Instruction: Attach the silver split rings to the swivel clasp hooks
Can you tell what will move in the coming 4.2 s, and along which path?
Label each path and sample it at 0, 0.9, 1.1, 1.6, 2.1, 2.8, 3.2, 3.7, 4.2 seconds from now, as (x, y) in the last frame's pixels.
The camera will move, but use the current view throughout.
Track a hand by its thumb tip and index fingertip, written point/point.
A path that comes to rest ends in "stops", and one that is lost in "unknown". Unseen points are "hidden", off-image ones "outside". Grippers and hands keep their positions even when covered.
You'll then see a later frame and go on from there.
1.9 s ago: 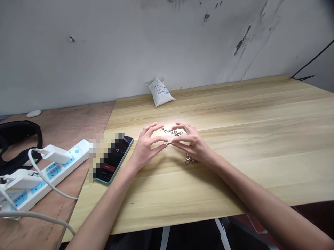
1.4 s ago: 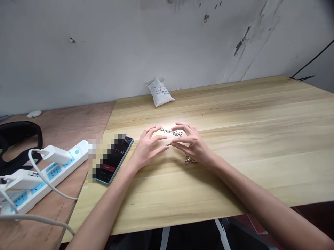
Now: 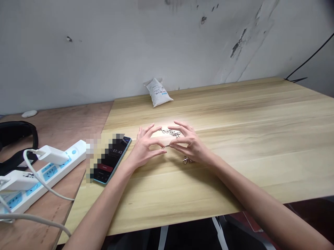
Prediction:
silver swivel clasp hook: hidden hidden hidden hidden (164, 149) (165, 142) (168, 146) (176, 149) (171, 142)
silver split ring: hidden hidden hidden (156, 146) (162, 148) stops
left hand: (166, 152)/(164, 149) (150, 146)/(150, 148) (154, 145)/(155, 148) (158, 148)/(157, 149) (164, 146)/(164, 147) (164, 148)/(167, 147) (161, 145)/(163, 145) (160, 143)/(161, 140) (162, 145)/(161, 145)
right hand: (171, 146)/(169, 147) (190, 151)/(190, 154) (185, 151)/(191, 158) (183, 144)/(185, 153) (163, 147)/(162, 151) (167, 142)/(167, 147) (169, 144)/(168, 147) (180, 150)/(183, 156) (172, 143)/(171, 145)

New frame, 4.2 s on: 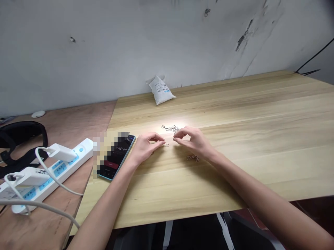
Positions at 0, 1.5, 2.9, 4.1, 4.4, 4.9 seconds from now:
silver swivel clasp hook: (205, 144) (205, 144) (206, 145) (170, 138) stops
right hand: (176, 140)/(175, 142) (169, 143)/(164, 143) (209, 144)/(208, 146) (174, 139)/(170, 140) stops

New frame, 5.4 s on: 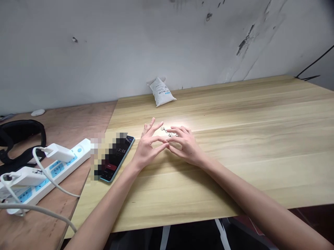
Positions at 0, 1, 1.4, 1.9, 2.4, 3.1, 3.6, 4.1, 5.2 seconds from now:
silver swivel clasp hook: hidden hidden hidden (186, 162) (172, 147) (168, 145) (168, 146) (169, 146) hidden
left hand: (168, 144)/(168, 145) (165, 143)/(163, 144) (154, 149)/(156, 142) (155, 152)/(155, 154) (163, 149)/(165, 150) (163, 147)/(163, 150) (163, 146)/(163, 148) (164, 148)/(164, 151) (163, 147)/(165, 144)
right hand: (168, 145)/(166, 144) (169, 144)/(168, 146) (172, 142)/(171, 144) (191, 160)/(195, 166) (175, 149)/(174, 152) (171, 144)/(170, 147) (170, 146)/(169, 148) (173, 145)/(173, 146) (169, 147)/(166, 147)

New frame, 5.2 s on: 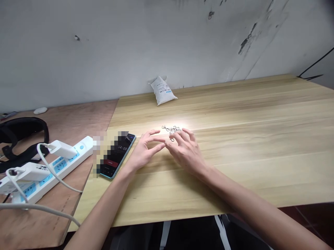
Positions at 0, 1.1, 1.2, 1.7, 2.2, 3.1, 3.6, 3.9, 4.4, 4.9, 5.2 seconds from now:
silver swivel clasp hook: hidden (198, 160) (197, 160) (194, 159) (188, 162) (180, 148) (172, 147) (171, 148) stops
silver split ring: hidden (153, 153) (153, 152) (157, 151) (159, 153) (159, 151) (166, 149) stops
left hand: (164, 145)/(166, 141) (151, 150)/(152, 148) (153, 152)/(153, 150) (157, 152)/(158, 153) (160, 153)/(159, 153) (160, 152)/(158, 153) (165, 150)/(165, 152) (165, 148)/(165, 150) (165, 149)/(165, 150) (162, 150)/(163, 153) (162, 150)/(163, 153)
right hand: (170, 144)/(167, 144) (188, 145)/(188, 149) (192, 154)/(196, 159) (197, 160)/(200, 166) (193, 161)/(199, 169) (181, 150)/(181, 150) (174, 146)/(175, 148) stops

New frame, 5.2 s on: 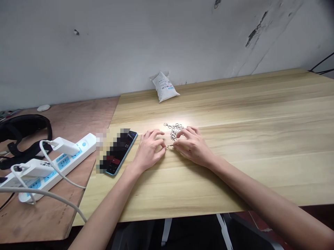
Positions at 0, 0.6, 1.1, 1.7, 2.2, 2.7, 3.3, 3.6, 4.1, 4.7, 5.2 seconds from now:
silver swivel clasp hook: (171, 146) (171, 146) (171, 143) (171, 144) (173, 142) (170, 142) (172, 139) (171, 139) (171, 138) (172, 146) (168, 147)
silver split ring: (168, 147) (168, 147) (169, 142) (168, 142) (170, 142) (167, 142) (169, 140) (168, 139) (168, 138) (171, 145) (166, 147)
left hand: (164, 147)/(165, 150) (165, 147)/(165, 151) (167, 143)/(166, 144) (167, 144)/(166, 145) (168, 142)/(168, 144) (166, 141)/(166, 145) (168, 142)/(170, 142) (168, 141)/(169, 142) (164, 140)/(165, 143) (169, 146)/(170, 147) (165, 147)/(165, 150)
right hand: (175, 145)/(175, 147) (176, 144)/(175, 148) (173, 144)/(172, 146) (173, 146)/(169, 148) (175, 142)/(174, 148) (173, 144)/(175, 150) (173, 141)/(173, 146) (172, 142)/(172, 146) (175, 139)/(169, 140) (173, 147)/(171, 145) (172, 152)/(167, 157)

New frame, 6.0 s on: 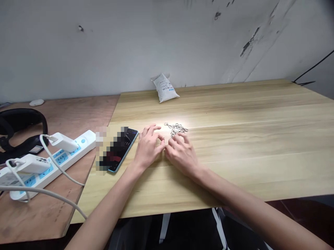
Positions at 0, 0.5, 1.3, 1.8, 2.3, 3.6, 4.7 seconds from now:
right hand: (170, 147)/(169, 150) (179, 139)/(182, 142) (170, 139)/(171, 142) (167, 138)/(169, 141) (167, 142)/(166, 139) (168, 148)/(165, 150) (168, 133)/(168, 136)

